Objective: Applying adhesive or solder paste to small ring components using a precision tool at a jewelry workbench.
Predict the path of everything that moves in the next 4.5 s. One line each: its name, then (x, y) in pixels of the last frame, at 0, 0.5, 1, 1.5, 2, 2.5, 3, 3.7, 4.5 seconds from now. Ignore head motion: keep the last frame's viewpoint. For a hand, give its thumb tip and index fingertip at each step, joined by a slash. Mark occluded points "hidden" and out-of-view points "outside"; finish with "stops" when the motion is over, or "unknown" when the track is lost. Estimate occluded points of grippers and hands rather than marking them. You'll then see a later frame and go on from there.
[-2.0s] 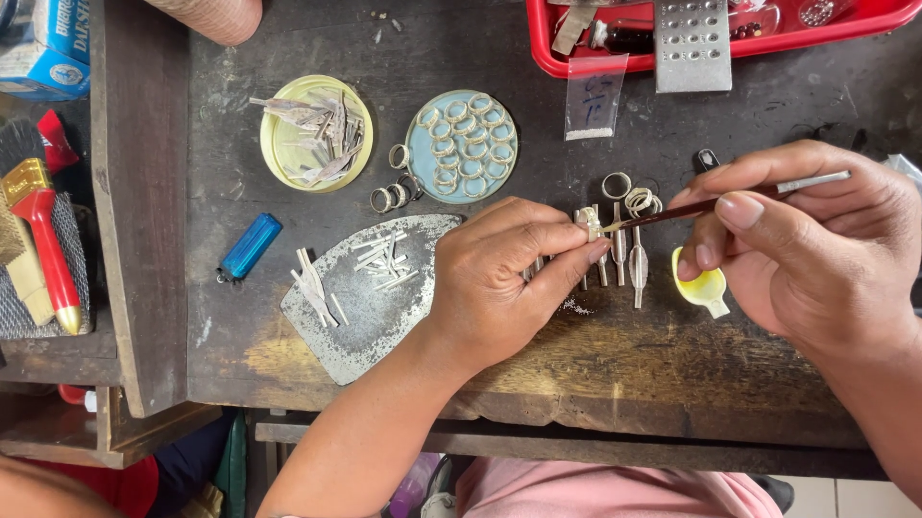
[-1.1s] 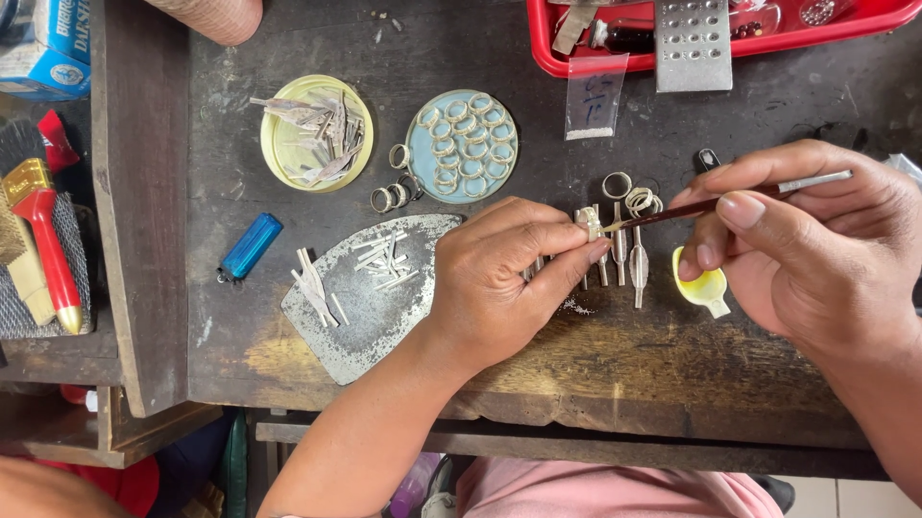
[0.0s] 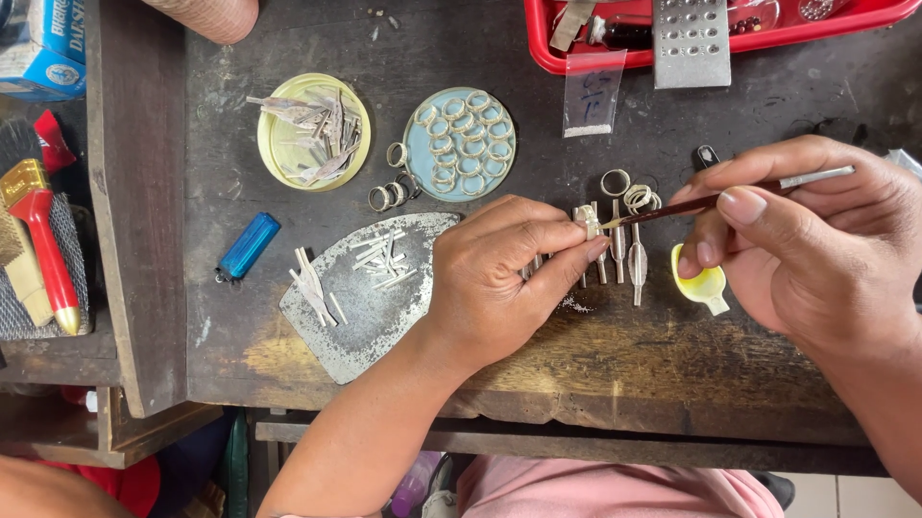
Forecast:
small ornate silver ring: (586, 220) (586, 220) (579, 216) (554, 190) (571, 195) (570, 192) (559, 200) (557, 203) (520, 172)
thin brown-handled paintbrush: (720, 200) (721, 200) (733, 203) (736, 234) (820, 295) (809, 293) (839, 211) (695, 201) (709, 230)
left hand: (601, 238)/(587, 239) (601, 240)/(586, 237) (594, 238)/(580, 239) (562, 209)/(555, 211) (583, 215)/(572, 214) (580, 209)/(570, 211) (572, 222)/(566, 228) (576, 225)/(564, 225) (528, 191)/(525, 191)
right hand: (730, 197)/(711, 181) (725, 198)/(708, 186) (740, 200)/(723, 188) (720, 229)/(706, 222) (822, 290)/(821, 292) (804, 284)/(804, 288) (891, 217)/(833, 175) (712, 207)/(685, 193) (698, 230)/(668, 220)

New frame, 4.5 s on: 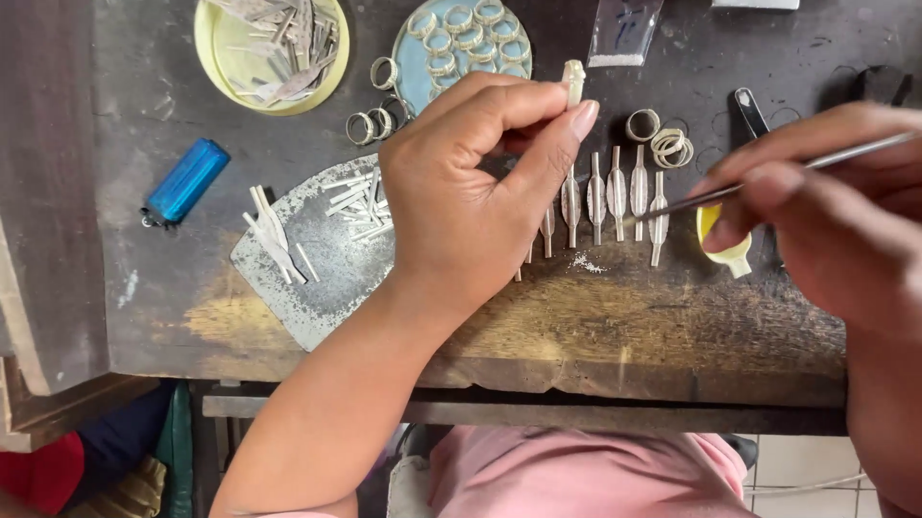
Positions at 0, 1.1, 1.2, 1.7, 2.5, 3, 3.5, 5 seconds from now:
small ornate silver ring: (573, 81) (581, 89) (583, 83) (638, 141) (642, 146) (645, 148) (651, 153) (591, 329)
thin brown-handled paintbrush: (771, 177) (670, 218) (682, 213) (844, 142) (821, 142) (823, 145) (860, 144) (707, 308)
left hand: (580, 110)/(577, 108) (586, 115)/(582, 121) (593, 113)/(589, 120) (644, 174)/(639, 170) (649, 181)/(642, 172) (650, 180)/(641, 172) (648, 176)/(644, 171) (581, 334)/(582, 337)
right hand: (760, 175)/(717, 165) (649, 213)/(646, 217) (669, 211)/(657, 205) (871, 138)/(833, 130) (840, 146)/(795, 130) (840, 143)/(801, 131) (900, 127)/(837, 132) (730, 315)/(700, 288)

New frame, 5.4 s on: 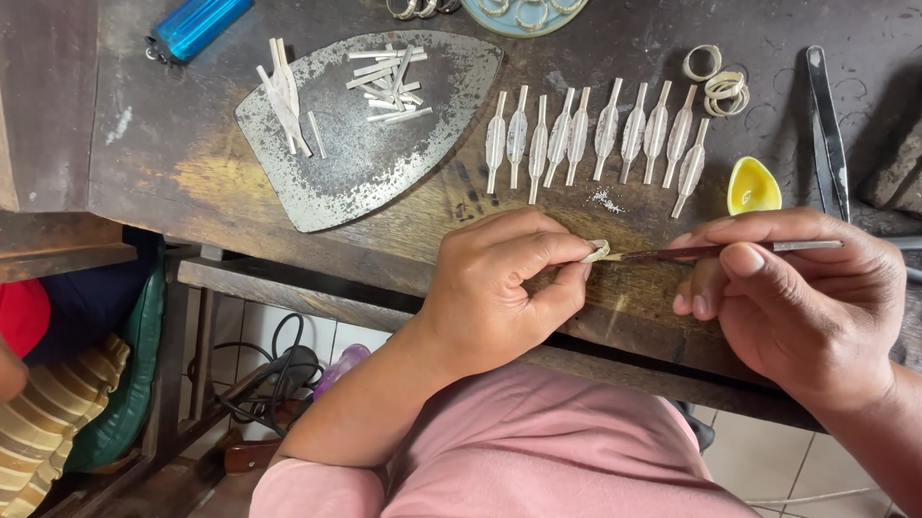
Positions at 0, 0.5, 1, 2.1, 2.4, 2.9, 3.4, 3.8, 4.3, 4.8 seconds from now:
small ornate silver ring: (598, 250) (597, 250) (597, 243) (616, 241) (627, 234) (601, 280) (596, 294) (596, 295) (619, 263) (637, 257)
thin brown-handled paintbrush: (719, 250) (717, 252) (790, 238) (891, 224) (897, 233) (835, 284) (725, 289) (718, 291) (776, 304) (767, 298)
left hand: (585, 255)/(586, 254) (582, 253)/(588, 252) (596, 256)/(590, 262) (626, 257)/(613, 253) (628, 249)/(624, 238) (593, 264)/(611, 263) (594, 273)/(618, 275) (600, 276)/(617, 276) (614, 271)/(610, 261) (649, 284)/(634, 279)
right hand: (738, 261)/(714, 234) (741, 261)/(713, 235) (812, 251)/(778, 221) (891, 210)/(881, 218) (895, 220)/(885, 223) (872, 286)/(824, 281) (752, 290)/(717, 281) (738, 292)/(709, 282) (809, 308)/(763, 292) (792, 314)/(764, 285)

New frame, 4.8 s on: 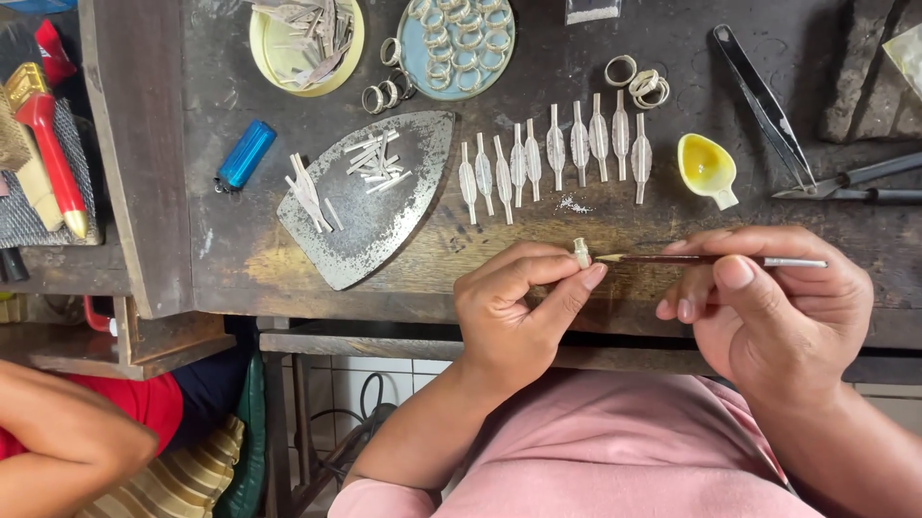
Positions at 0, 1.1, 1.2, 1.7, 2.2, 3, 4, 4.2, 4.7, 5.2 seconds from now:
small ornate silver ring: (581, 252) (538, 238) (550, 241) (544, 241) (539, 240) (552, 253) stops
thin brown-handled paintbrush: (712, 260) (746, 233) (728, 224) (653, 201) (652, 204) (673, 259) stops
left hand: (600, 272)/(581, 271) (547, 259)/(537, 249) (557, 257)/(550, 246) (548, 256)/(538, 248) (546, 255)/(533, 248) (564, 264)/(552, 269) stops
right hand: (732, 269)/(710, 249) (764, 235)/(735, 222) (732, 225)/(716, 216) (647, 198)/(650, 186) (646, 205)/(651, 190) (677, 261)/(671, 248) (673, 260)/(667, 247) (677, 261)/(670, 248) (680, 255)/(674, 246) (675, 264)/(668, 250)

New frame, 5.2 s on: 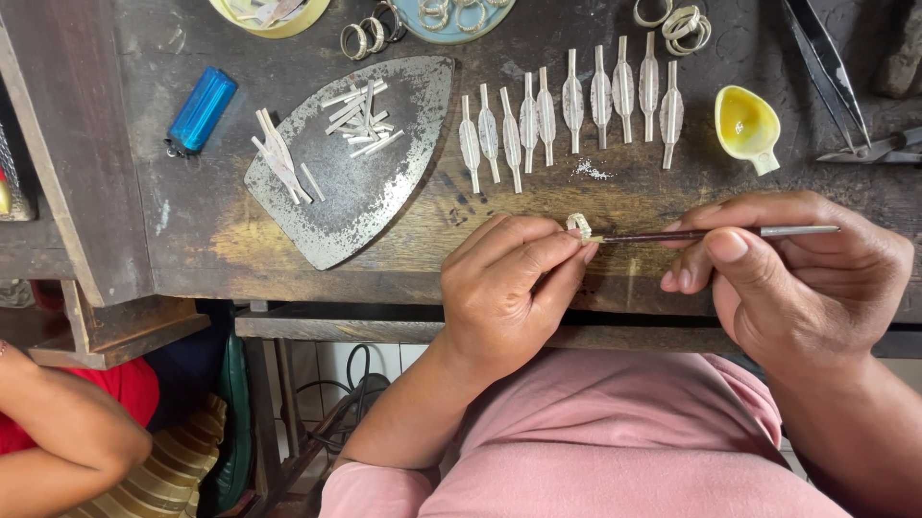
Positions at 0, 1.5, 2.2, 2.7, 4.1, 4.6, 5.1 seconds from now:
right hand: (723, 240)/(709, 223) (736, 221)/(713, 221) (745, 220)/(717, 220) (748, 222)/(716, 217) (743, 229)/(716, 221) (743, 230)/(715, 221) (735, 231)/(713, 221)

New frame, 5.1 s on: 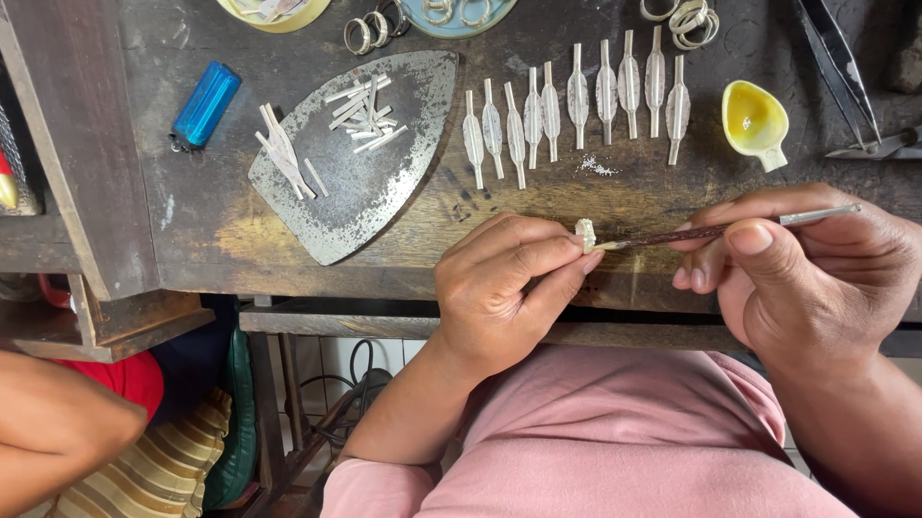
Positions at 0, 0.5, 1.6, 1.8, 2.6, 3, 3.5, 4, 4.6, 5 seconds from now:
small ornate silver ring: (585, 233) (584, 233) (581, 236) (580, 232) (573, 231) (570, 229) (609, 217) (614, 221) stops
thin brown-handled paintbrush: (728, 227) (728, 226) (729, 231) (730, 230) (881, 226) (826, 225) outside (918, 129) outside outside
left hand: (596, 251)/(582, 251) (596, 247)/(582, 251) (589, 250)/(579, 253) (587, 245)/(573, 248) (571, 242)/(561, 234) (557, 233)/(556, 226) (593, 220)/(598, 208) (601, 230)/(603, 210) (601, 228)/(600, 213) (601, 232)/(604, 220)
right hand: (743, 227)/(720, 217) (748, 228)/(724, 214) (745, 234)/(720, 215) (756, 233)/(726, 215) outside/(883, 215) (901, 226)/(859, 210) outside (913, 114)/(919, 116) outside/(921, 114) outside

